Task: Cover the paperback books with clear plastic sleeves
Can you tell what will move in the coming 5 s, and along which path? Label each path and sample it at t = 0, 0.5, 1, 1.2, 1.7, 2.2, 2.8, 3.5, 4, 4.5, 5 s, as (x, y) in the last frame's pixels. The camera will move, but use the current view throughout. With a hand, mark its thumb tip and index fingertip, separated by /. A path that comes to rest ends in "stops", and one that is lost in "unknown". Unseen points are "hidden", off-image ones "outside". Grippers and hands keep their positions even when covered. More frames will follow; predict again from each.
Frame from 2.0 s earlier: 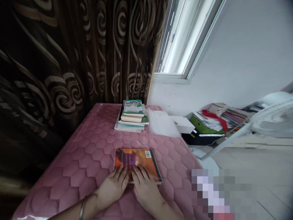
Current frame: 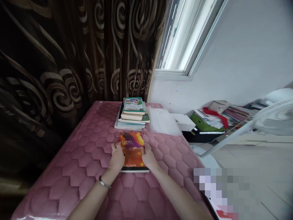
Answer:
left hand: (119, 151)/(121, 142) (132, 153)/(134, 143) (129, 152)/(130, 142) (129, 152)/(131, 142) (139, 171)/(144, 163) (140, 168)/(144, 165) (117, 154)/(119, 154) (119, 146)/(120, 143) (120, 145)/(120, 142) (122, 169)/(125, 163) (124, 168)/(127, 167)
right hand: (143, 146)/(140, 144) (142, 144)/(139, 143) (142, 148)/(142, 149) (144, 152)/(144, 149) (144, 153)/(144, 151) (145, 153)/(144, 151) (144, 153)/(144, 151) (144, 150)/(141, 150) (144, 150)/(141, 151) (140, 162)/(137, 162) (131, 167)/(130, 168)

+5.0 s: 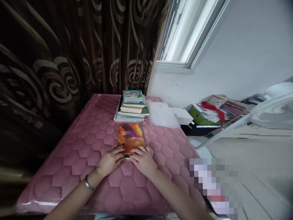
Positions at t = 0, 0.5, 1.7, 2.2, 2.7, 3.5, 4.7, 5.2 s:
orange and purple paperback in clear sleeve: (131, 140) (131, 140) (131, 140) (131, 140) (131, 138) (128, 144) (130, 132) (131, 132)
left hand: (124, 158)/(126, 158) (124, 155)/(126, 153) (120, 155)/(120, 157) (119, 155)/(120, 158) (123, 140)/(121, 141) (121, 137)/(121, 137) (111, 141)/(113, 138) (114, 141)/(114, 136)
right hand: (130, 158)/(129, 158) (144, 154)/(144, 157) (144, 154)/(143, 157) (146, 154)/(142, 156) (138, 146)/(138, 149) unknown

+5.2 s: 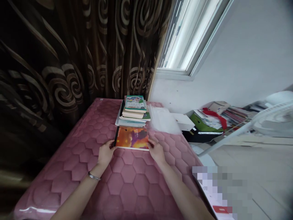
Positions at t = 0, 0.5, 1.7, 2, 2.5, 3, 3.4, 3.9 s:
left hand: (116, 146)/(116, 141) (115, 146)/(116, 141) (118, 148)/(120, 144) (128, 147)/(130, 149) (118, 147)/(120, 149) (114, 146)/(117, 149) (126, 149)/(129, 148) (126, 147)/(127, 149)
right hand: (149, 144)/(146, 139) (151, 146)/(148, 143) (151, 152)/(146, 147) (132, 150)/(131, 149) (145, 149)/(144, 150) (151, 148)/(147, 150) (138, 149)/(136, 149) (137, 148)/(137, 150)

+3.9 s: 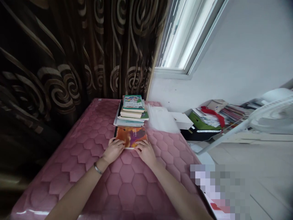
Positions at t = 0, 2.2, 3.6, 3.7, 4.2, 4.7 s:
orange and purple paperback in clear sleeve: (131, 137) (133, 142) stops
left hand: (124, 147)/(125, 149) (122, 144)/(125, 145) (119, 155)/(121, 151) (120, 155)/(122, 153) (120, 159)/(122, 155) (128, 158)/(130, 159)
right hand: (135, 148)/(135, 150) (142, 144)/(145, 150) (144, 145)/(144, 147) (144, 145)/(144, 147) (146, 147)/(144, 147) (130, 160)/(131, 160)

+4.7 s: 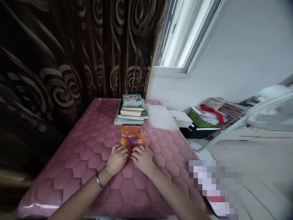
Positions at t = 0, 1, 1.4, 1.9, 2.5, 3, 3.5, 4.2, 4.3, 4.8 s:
orange and purple paperback in clear sleeve: (133, 141) (133, 141) (133, 141) (133, 141) (133, 140) (131, 148) (132, 135) stops
left hand: (128, 154)/(130, 156) (128, 159)/(130, 155) (128, 155)/(129, 156) (121, 156)/(123, 159) (124, 143)/(122, 144) (123, 145)/(123, 143) unknown
right hand: (131, 156)/(131, 156) (142, 155)/(141, 155) (132, 155)/(133, 156) (146, 155)/(144, 157) (140, 142)/(143, 144) (145, 135)/(144, 133) (144, 129)/(143, 128) (146, 130)/(147, 130) (146, 132)/(147, 131) (150, 138)/(146, 136)

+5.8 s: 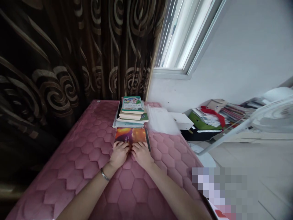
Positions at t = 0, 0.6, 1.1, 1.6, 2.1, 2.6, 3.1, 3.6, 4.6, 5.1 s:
orange and purple paperback in clear sleeve: (131, 139) (131, 139) (131, 139) (131, 139) (131, 139) (131, 139) (131, 139) (131, 139) (132, 141) (127, 155)
left hand: (127, 150)/(131, 150) (116, 148)/(120, 150) (127, 151)/(129, 147) (125, 149)/(127, 151) (114, 148)/(118, 150) (113, 148)/(118, 149) (114, 148)/(113, 140) (114, 148)/(114, 149) (112, 147)/(112, 147) (108, 146)/(111, 144)
right hand: (131, 150)/(131, 150) (147, 149)/(146, 152) (142, 150)/(142, 150) (134, 150)/(134, 151) (148, 150)/(147, 153) (151, 150)/(146, 150) (148, 152)/(150, 145) (147, 150)/(147, 147) (142, 131)/(142, 132) (142, 158)/(145, 166)

